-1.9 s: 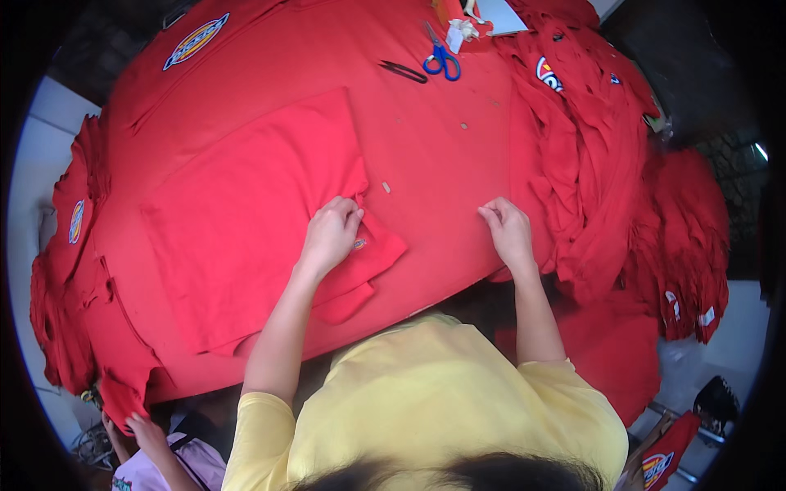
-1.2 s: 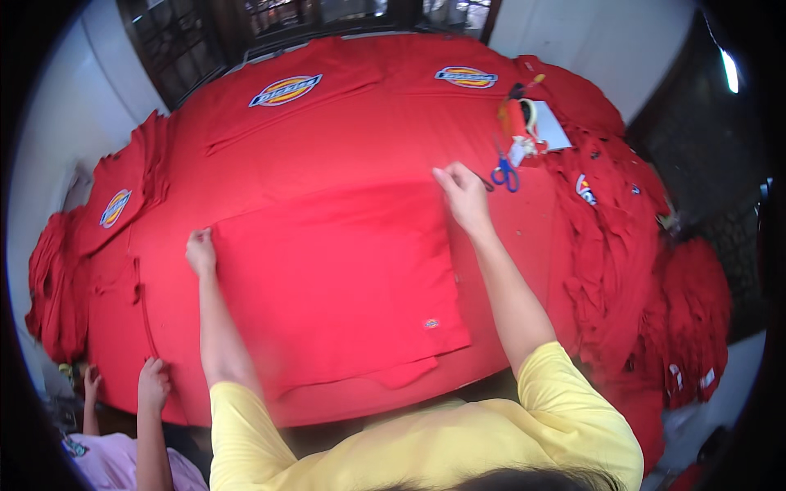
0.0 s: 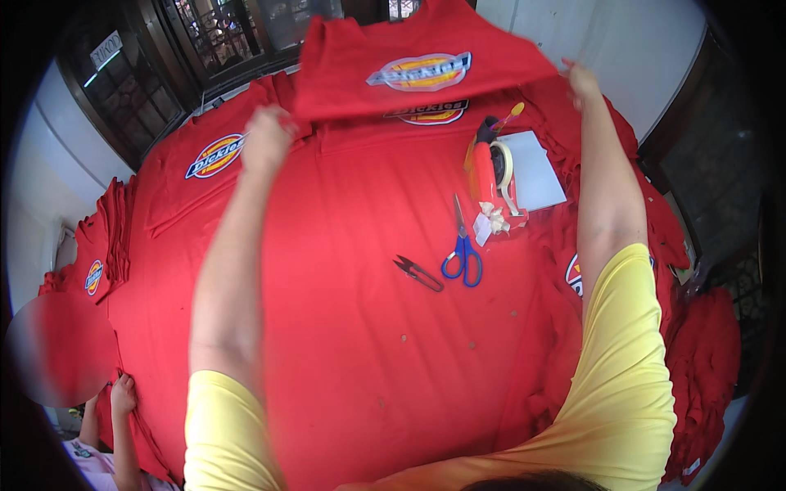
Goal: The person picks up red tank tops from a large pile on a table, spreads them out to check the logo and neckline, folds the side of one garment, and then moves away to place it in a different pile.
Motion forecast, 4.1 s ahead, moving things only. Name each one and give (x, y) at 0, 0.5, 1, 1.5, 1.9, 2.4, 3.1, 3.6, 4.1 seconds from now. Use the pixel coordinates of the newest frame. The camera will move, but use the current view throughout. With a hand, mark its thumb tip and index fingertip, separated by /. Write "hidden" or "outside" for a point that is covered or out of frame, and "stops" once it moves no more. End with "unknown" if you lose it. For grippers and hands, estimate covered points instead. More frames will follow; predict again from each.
red Dickies tank top: (424, 69) (419, 105) stops
red Dickies tank top: hidden hidden hidden hidden (597, 403) (610, 412) (335, 455) (358, 476) outside
left hand: (291, 123)/(286, 116) outside unknown
right hand: (565, 60)/(558, 56) (585, 165)/(579, 153) (447, 402)/(447, 388) (437, 399)/(447, 383) (590, 374)/(595, 362) (652, 365)/(647, 363) (350, 426)/(350, 417) (314, 461)/(325, 456) outside

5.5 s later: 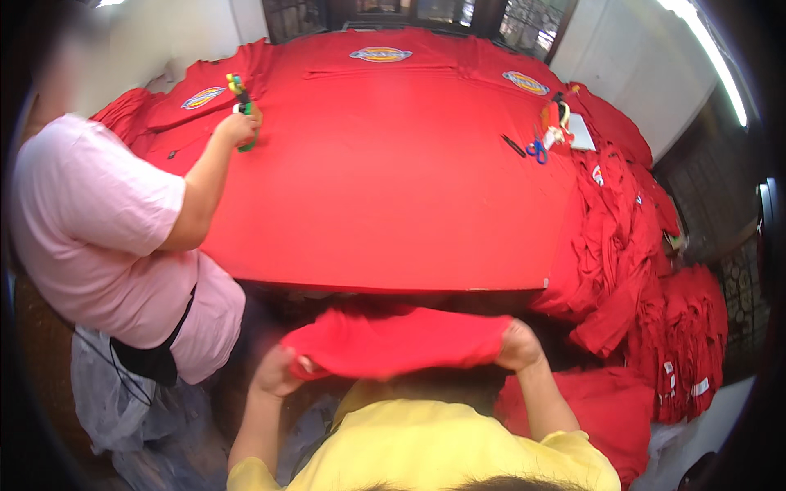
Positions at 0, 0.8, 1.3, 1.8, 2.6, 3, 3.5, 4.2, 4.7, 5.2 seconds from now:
red Dickies tank top: (399, 344) (400, 235) (399, 234) (403, 223) (404, 228) (401, 241) (408, 225) (412, 214) (417, 215) (421, 215)
black thread snips: (513, 146) (513, 146) (513, 146) (513, 146) (513, 146) (513, 146) (513, 146) (513, 146) (510, 149) (470, 162)
left hand: (294, 344)/(313, 341) (338, 151)/(345, 154) (328, 141)/(334, 146) (325, 161)/(326, 169) (309, 239)/(304, 219) (350, 154)/(344, 152) (449, 162)/(448, 163) (450, 159)/(444, 157) (448, 152)/(446, 152) (453, 151)/(452, 158)
right hand: (500, 333)/(479, 326) (492, 161)/(478, 160) (476, 148)/(464, 153) (485, 163)/(475, 164) (507, 231)/(502, 220) (447, 158)/(453, 158) (470, 141)/(471, 149) (501, 148)/(503, 149) (512, 152)/(513, 149) (468, 167)/(474, 165)

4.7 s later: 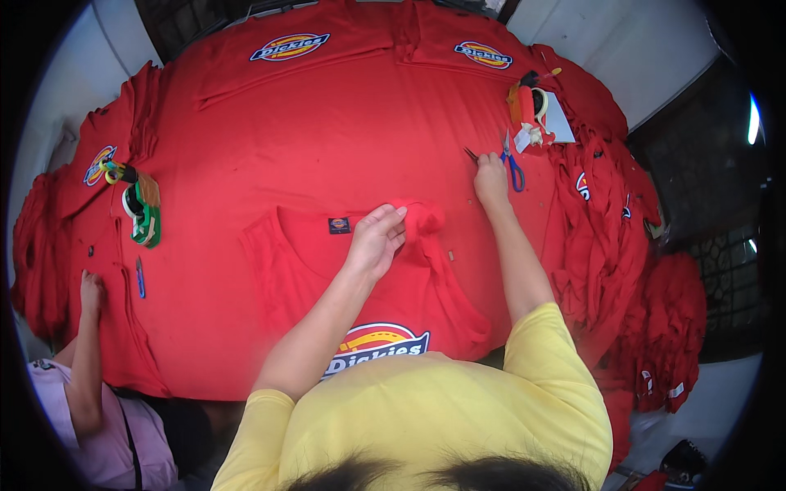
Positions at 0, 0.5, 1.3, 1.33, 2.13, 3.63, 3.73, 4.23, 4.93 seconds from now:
red Dickies tank top: (375, 307) (380, 310) (373, 315) (375, 314) (378, 310) (326, 313) (337, 310) (358, 301) (351, 282)
black thread snips: (475, 158) (434, 229) (473, 193) (482, 193) (497, 206) stops
left hand: (400, 209)/(398, 210) (408, 211)/(408, 223) (404, 221)/(404, 228) (403, 221)/(401, 228) (398, 227)/(398, 224) (244, 238)/(235, 216) (254, 243)/(242, 225) (257, 205)/(244, 208) (238, 187)/(229, 197)
right hand: (477, 162)/(478, 156) (431, 235)/(438, 224) (469, 206)/(476, 201) (477, 198)/(488, 195) (447, 220)/(444, 220) (281, 227)/(270, 198) (306, 218)/(293, 187) (403, 165)/(408, 160) (377, 149)/(383, 140)

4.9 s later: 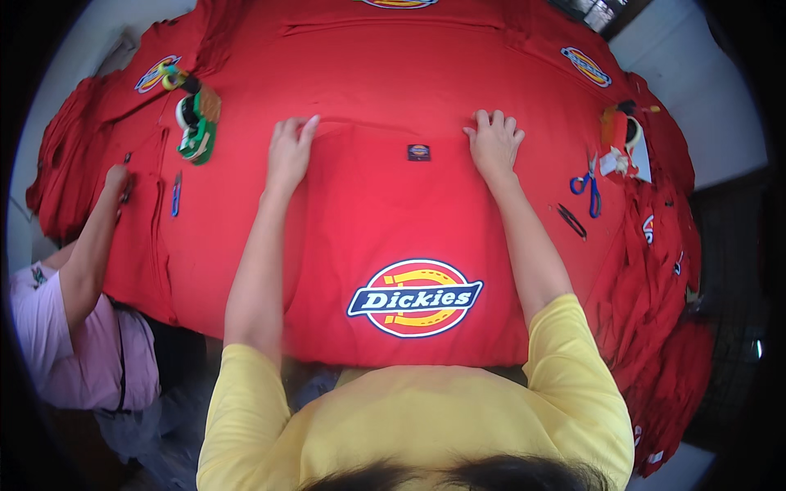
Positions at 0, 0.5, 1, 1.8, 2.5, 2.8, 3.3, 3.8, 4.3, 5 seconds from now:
red Dickies tank top: (411, 252) (389, 270) (413, 278) (424, 291) (436, 275) (437, 268) (412, 273) (406, 280) (418, 283) (417, 285)
left hand: (317, 121)/(303, 129) (290, 332)/(280, 329) (351, 359)/(360, 341) (357, 319)/(354, 313) (483, 197)/(478, 184) (471, 138)/(469, 130) (460, 327)/(460, 315) (450, 308)/(453, 309) (271, 313)/(263, 311) (363, 229)/(344, 213)
right hand: (473, 124)/(481, 117) (312, 145)/(318, 135) (464, 176)/(450, 172) (381, 319)/(379, 322) (522, 306)/(531, 295) (499, 332)/(498, 319) (467, 323)/(470, 315) (471, 302)/(475, 297) (545, 302)/(546, 301) (499, 184)/(507, 188)

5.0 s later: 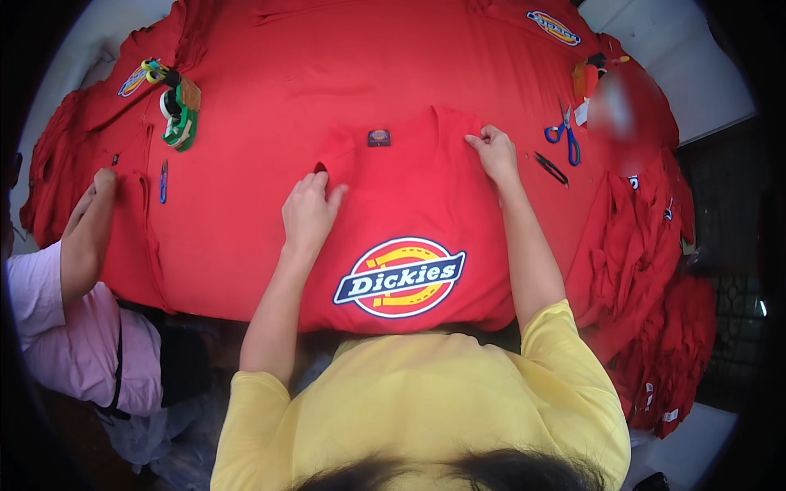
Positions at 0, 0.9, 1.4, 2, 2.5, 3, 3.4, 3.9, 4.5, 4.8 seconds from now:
red Dickies tank top: (399, 243) (392, 222) (393, 257) (391, 253) (380, 208) (373, 147) (386, 163) (382, 167) (379, 170) (373, 161)
left hand: (339, 189)/(319, 176) (323, 159)/(342, 158) (405, 317)/(401, 256) (246, 186)/(270, 201) (175, 169)/(173, 155) (289, 238)/(268, 206) (238, 282)/(235, 262) (228, 271)/(227, 260) (232, 257)/(230, 259) (239, 251)/(230, 258)
right hand: (472, 139)/(481, 143) (443, 164)/(453, 187) (396, 295)/(387, 275) (505, 179)/(502, 179) (591, 125)/(588, 113) (468, 225)/(479, 195) (511, 267)/(514, 253) (501, 217)/(503, 216) (512, 240)/(518, 242) (505, 231)/(517, 239)

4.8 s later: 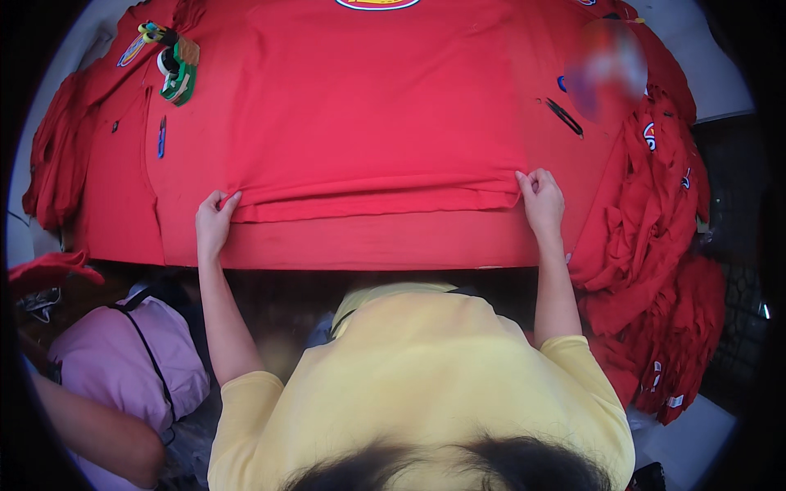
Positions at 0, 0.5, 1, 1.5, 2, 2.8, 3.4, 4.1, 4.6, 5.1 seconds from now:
red Dickies tank top: (375, 98) (382, 118) (390, 142) (384, 146) (380, 143) (374, 80) (370, 84) (377, 114) (368, 108) (488, 110)
left hand: (237, 198)/(228, 206) (219, 225)/(216, 206) (255, 236)/(260, 215) (312, 255)/(291, 220) (234, 229)/(235, 233) (174, 25)/(172, 21) (299, 248)/(287, 212) (259, 200)/(238, 193) (195, 198)/(187, 191) (50, 125)/(52, 113)
right hand: (516, 177)/(529, 187) (539, 228)/(535, 213) (514, 242)/(517, 221) (496, 260)/(530, 227) (530, 224)/(537, 222) (550, 2)/outside (476, 199)/(480, 162) (535, 166)/(547, 140) (599, 146)/(602, 140) (707, 125)/(703, 114)

